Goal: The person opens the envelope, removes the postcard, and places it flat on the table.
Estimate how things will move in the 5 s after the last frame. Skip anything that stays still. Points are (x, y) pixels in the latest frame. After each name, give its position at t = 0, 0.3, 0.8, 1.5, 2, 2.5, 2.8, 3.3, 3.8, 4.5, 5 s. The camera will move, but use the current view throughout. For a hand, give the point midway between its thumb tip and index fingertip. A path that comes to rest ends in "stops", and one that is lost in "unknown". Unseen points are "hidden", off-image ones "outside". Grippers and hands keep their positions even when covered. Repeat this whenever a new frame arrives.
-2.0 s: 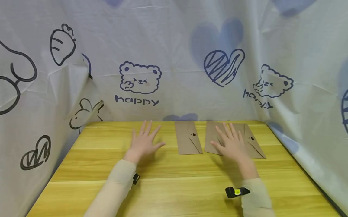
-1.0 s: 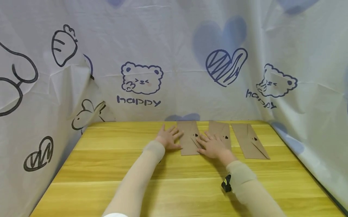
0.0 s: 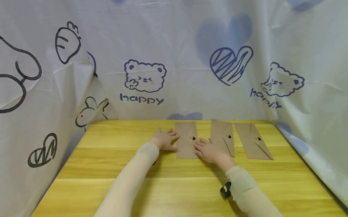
brown paper envelope with heart clasp: (187, 140) (180, 144) (165, 149) (144, 156) (131, 161) (116, 166) (111, 165) (107, 165) (106, 164) stops
left hand: (179, 140) (172, 144) (157, 150) unknown
right hand: (192, 145) (185, 150) (172, 156) (152, 163) (139, 168) (123, 174) (117, 175) (110, 175) (107, 175) (102, 173) (103, 172)

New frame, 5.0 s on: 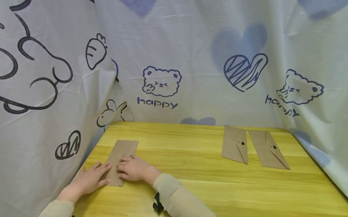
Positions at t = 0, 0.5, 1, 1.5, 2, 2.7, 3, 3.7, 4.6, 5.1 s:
left hand: (115, 170) (115, 170) (115, 170) (115, 170) (116, 168) (129, 169) (131, 170) (131, 172) (128, 173) (127, 173)
right hand: (119, 170) (128, 169) (136, 171) (135, 167) (135, 162) unknown

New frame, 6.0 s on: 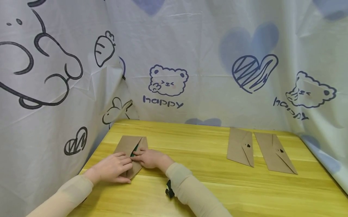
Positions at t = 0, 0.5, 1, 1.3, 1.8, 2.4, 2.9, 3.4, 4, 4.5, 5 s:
green postcard with white text: (134, 153) (135, 155) (137, 155) (139, 155) (140, 155) (140, 155) (140, 155) (140, 155) (142, 155) (146, 154) (153, 155)
right hand: (136, 158) (136, 158) (140, 158) (143, 156) (145, 156) (143, 143) (144, 141) (145, 140) (147, 140) (152, 140) (159, 139)

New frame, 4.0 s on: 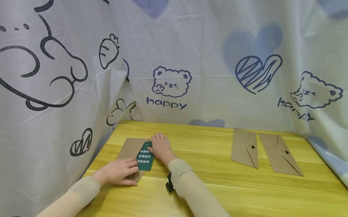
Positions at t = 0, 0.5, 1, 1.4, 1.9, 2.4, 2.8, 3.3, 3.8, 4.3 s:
green postcard with white text: (145, 156) (149, 155) (157, 155) (161, 157) (165, 158) (163, 161) stops
left hand: (138, 175) (138, 175) (137, 175) (138, 175) (138, 175) (138, 174) (144, 163) (162, 148) (185, 145) (207, 147)
right hand: (151, 141) (156, 141) (162, 140) (167, 142) (171, 144) (169, 146) (175, 142) (195, 137) (219, 144) (240, 150)

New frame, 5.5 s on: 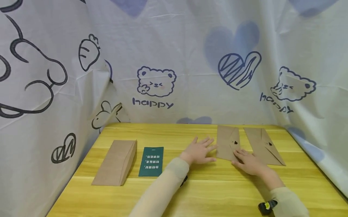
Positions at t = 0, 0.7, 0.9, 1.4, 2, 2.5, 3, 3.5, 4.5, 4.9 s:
brown paper envelope with heart clasp: (228, 143) (218, 147) (216, 148) (207, 152) (198, 157) (189, 159) (185, 160) (182, 160) (184, 160) (186, 160)
left hand: (214, 150) (212, 157) (211, 160) (203, 166) unknown
right hand: (228, 154) (219, 158) (218, 159) (211, 165) (202, 171) (195, 175) (188, 176) (184, 175) (196, 171) (200, 167)

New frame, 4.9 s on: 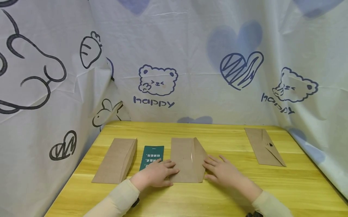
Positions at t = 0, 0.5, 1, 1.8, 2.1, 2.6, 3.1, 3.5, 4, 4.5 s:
right hand: (201, 166) (197, 159) (196, 157) (196, 156) (196, 157) (197, 157) (196, 156) (196, 156) (194, 157) (193, 158)

